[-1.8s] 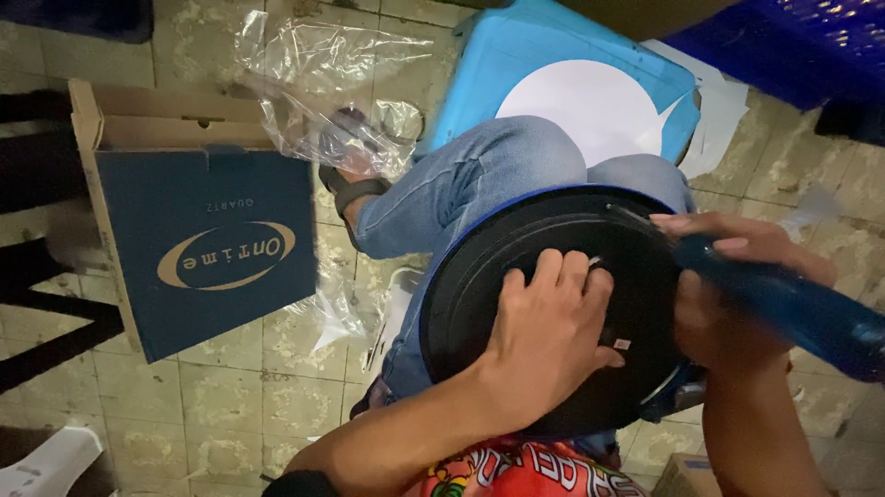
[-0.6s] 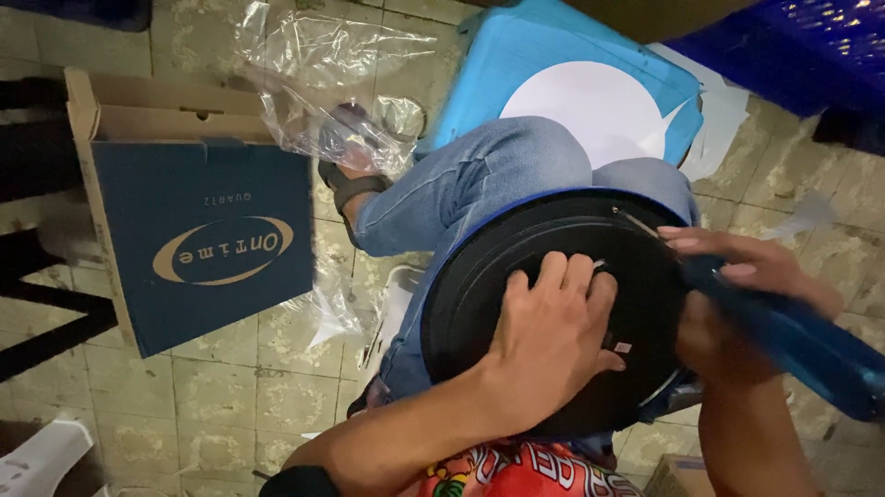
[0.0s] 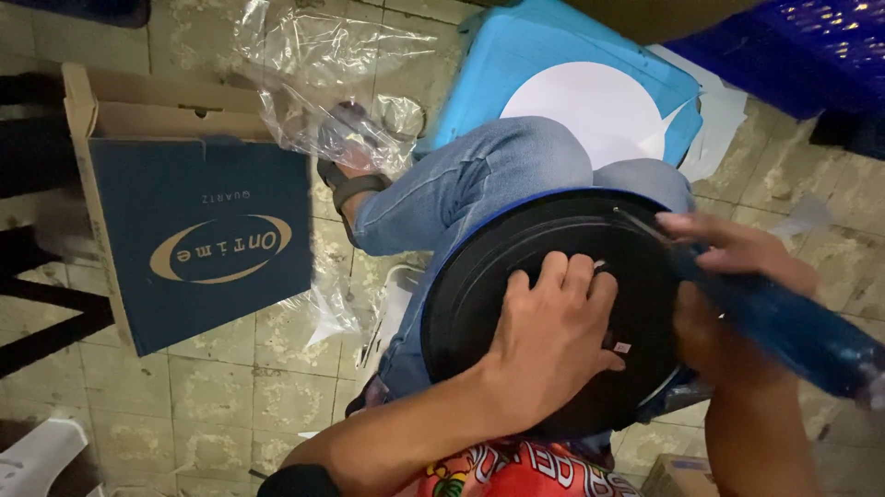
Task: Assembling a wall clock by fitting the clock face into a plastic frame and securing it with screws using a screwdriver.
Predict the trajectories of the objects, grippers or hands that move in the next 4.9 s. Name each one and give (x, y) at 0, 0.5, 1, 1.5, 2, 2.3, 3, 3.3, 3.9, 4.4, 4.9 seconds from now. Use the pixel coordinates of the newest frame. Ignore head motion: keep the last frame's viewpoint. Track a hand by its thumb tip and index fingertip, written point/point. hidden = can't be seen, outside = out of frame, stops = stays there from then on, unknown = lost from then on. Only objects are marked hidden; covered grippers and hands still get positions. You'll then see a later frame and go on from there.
round black wall clock with blue rim: (559, 313) (559, 314) (562, 320) (562, 323) (565, 325) (566, 307) (602, 354) (609, 393) (610, 414) (595, 381) (561, 329)
blue-handled screwdriver: (767, 315) (769, 274) (779, 285) (774, 291) (751, 236) (748, 259) (739, 277) (724, 271) (732, 300) (722, 293) (724, 311)
small silver screw: (615, 210) (616, 211) (615, 222) (616, 231) hidden hidden hidden hidden hidden hidden hidden
left hand: (618, 354)/(599, 288) (617, 353)/(595, 287) (616, 355)/(596, 287) (614, 355)/(591, 290) (613, 346)/(586, 283) (607, 342)/(580, 274) (590, 266)/(606, 242) (676, 286)/(748, 228) (710, 332)/(784, 287) (652, 298)/(710, 221) (562, 193)/(577, 199)
right hand: (671, 282)/(706, 257) (671, 244)/(761, 210) (689, 248)/(827, 246) (738, 269)/(875, 269) (712, 251)/(811, 203) (721, 270)/(778, 226) (684, 267)/(729, 243) (741, 288)/(762, 251) (719, 329)/(755, 313) (713, 315)/(763, 306) (745, 337)/(749, 302)

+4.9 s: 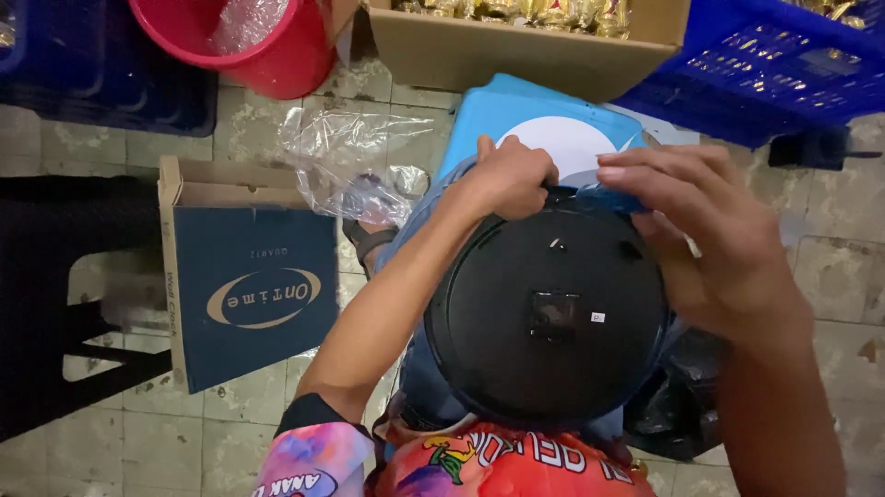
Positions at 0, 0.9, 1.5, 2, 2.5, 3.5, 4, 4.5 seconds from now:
round black wall clock with blue rim: (549, 309) (552, 308) (555, 308) (543, 286) (495, 341) (574, 298) (562, 265) (530, 269)
blue-handled screwdriver: (608, 197) (611, 200) (616, 204) (822, 366) (671, 354) (676, 208) (731, 222) (763, 210)
left hand: (527, 190)/(543, 197) (533, 194)/(551, 197) (534, 196)/(550, 200) (480, 205)/(490, 195) (375, 387)/(385, 370) (466, 237)/(463, 220) (506, 193)/(499, 181) (495, 197)/(497, 194)
right hand: (638, 223)/(610, 177) (626, 220)/(624, 177) (603, 211)/(627, 179) outside/(884, 330) (671, 287)/(659, 289) (659, 198)/(668, 203) (707, 212)/(710, 213) (722, 213)/(714, 207)

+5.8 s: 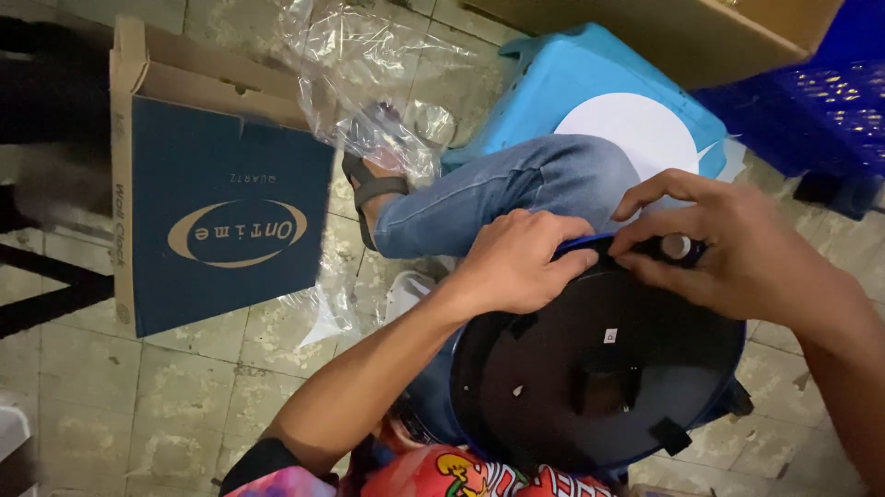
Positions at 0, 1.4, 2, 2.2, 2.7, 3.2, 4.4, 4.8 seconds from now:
blue-handled screwdriver: (673, 248) (666, 242) (664, 247) (661, 251) (621, 220) (603, 219) outside outside
left hand: (586, 258)/(587, 242) (583, 250)/(575, 249) (582, 254)/(579, 252) (582, 257)/(587, 246) (583, 257)/(564, 260) (568, 271)/(568, 255) (543, 259)/(548, 260) (542, 251)/(537, 243)
right hand: (639, 273)/(627, 257) (645, 270)/(640, 252) (646, 258)/(640, 256) (648, 259)/(644, 259) (618, 261)/(610, 233) (619, 270)/(604, 250) outside outside/(864, 457)

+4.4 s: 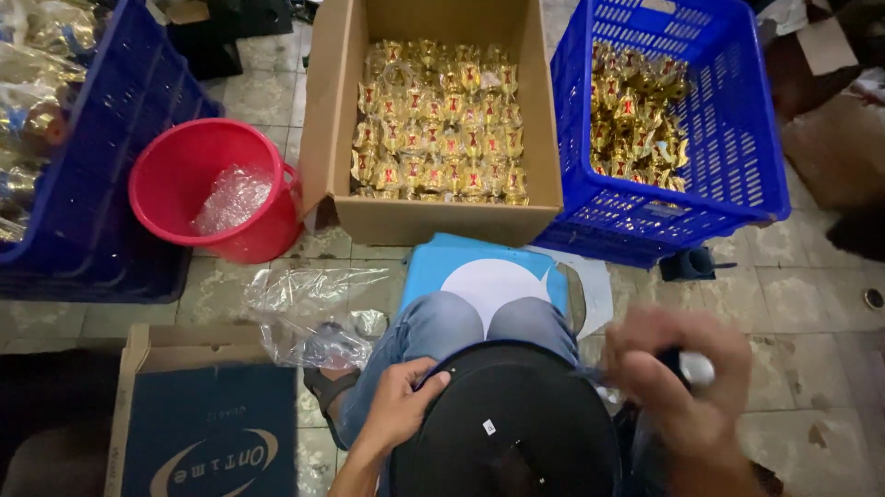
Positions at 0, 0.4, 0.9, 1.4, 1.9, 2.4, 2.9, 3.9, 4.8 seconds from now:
round black wall clock with blue rim: (505, 439) (507, 438) (507, 427) (502, 421) (501, 421) (501, 424) (502, 430) stops
blue-handled screwdriver: (657, 370) (610, 417) (571, 378) (547, 363) (540, 358) (512, 348) (501, 350) (499, 352) (482, 360)
small silver screw: (454, 370) (453, 365) (464, 353) (439, 341) (437, 341) (427, 340) hidden hidden hidden
left hand: (443, 380)/(451, 380) (443, 374)/(442, 371) (453, 361)/(455, 362) (452, 356)/(453, 365) (452, 356)/(454, 365) (452, 357)/(452, 368) (447, 360)/(445, 359) (441, 366)/(445, 365) (443, 363)/(442, 368)
right hand: (616, 359)/(624, 377) (612, 427)/(604, 417) (545, 379)/(551, 386) (520, 361)/(525, 372) (513, 355)/(519, 368) (524, 370)/(503, 351) (510, 359)/(515, 325) (517, 373)/(518, 350) (485, 390)/(486, 377)

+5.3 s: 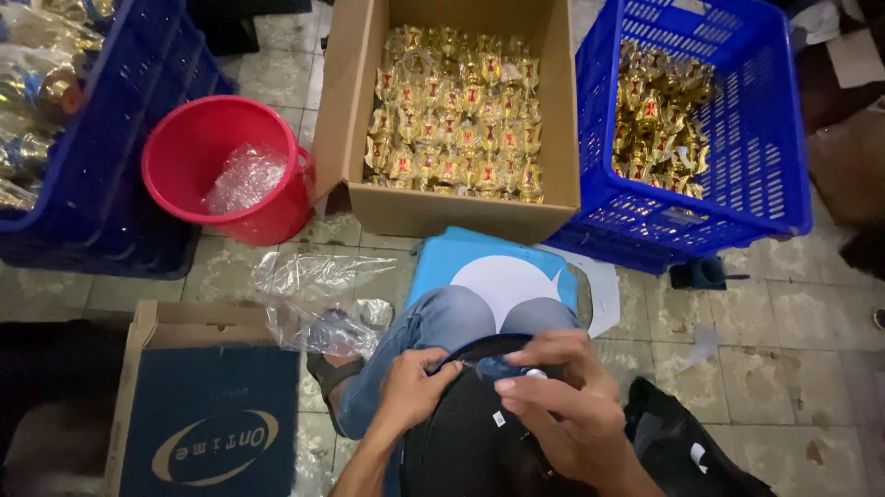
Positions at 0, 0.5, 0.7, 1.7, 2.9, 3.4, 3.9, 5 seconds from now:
round black wall clock with blue rim: (512, 439) (514, 433) (512, 433) (514, 436) outside outside (543, 391) (495, 416)
blue-handled screwdriver: (501, 370) (496, 359) (484, 363) (503, 365) (609, 327) (603, 300) hidden (573, 344)
left hand: (455, 367)/(455, 370) (454, 363)/(452, 367) (453, 362)/(452, 365) (456, 363)/(454, 362) (275, 486)/(291, 473) (318, 471)/(315, 454) (450, 352)/(453, 336) (515, 331)/(509, 330)
right hand: (507, 402)/(501, 386) (504, 394)/(506, 371) (509, 403)/(491, 375) (515, 399)/(521, 380) (597, 324)/(601, 325) (592, 296)/(590, 296) (614, 294)/(616, 296) (552, 352)/(544, 337)

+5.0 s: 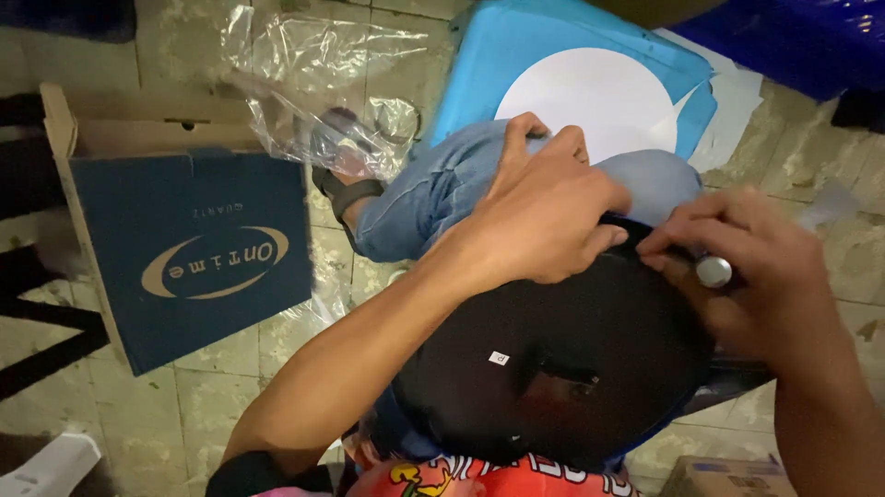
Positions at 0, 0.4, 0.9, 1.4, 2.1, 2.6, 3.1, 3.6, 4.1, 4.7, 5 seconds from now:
blue-handled screwdriver: (702, 266) (695, 248) (695, 240) (695, 237) (682, 221) (865, 357) (776, 336) (755, 322) (765, 331) (771, 340) (858, 334)
small silver screw: hidden hidden hidden hidden hidden (629, 250) (648, 274) (638, 262) (649, 274) (644, 281) (647, 288)
right hand: (658, 268)/(655, 248) (658, 267)/(649, 246) (654, 273)/(643, 250) (657, 269)/(651, 241) (662, 263)/(645, 220) outside outside/(876, 452) outside/(884, 437) outside/(860, 455) outside outside

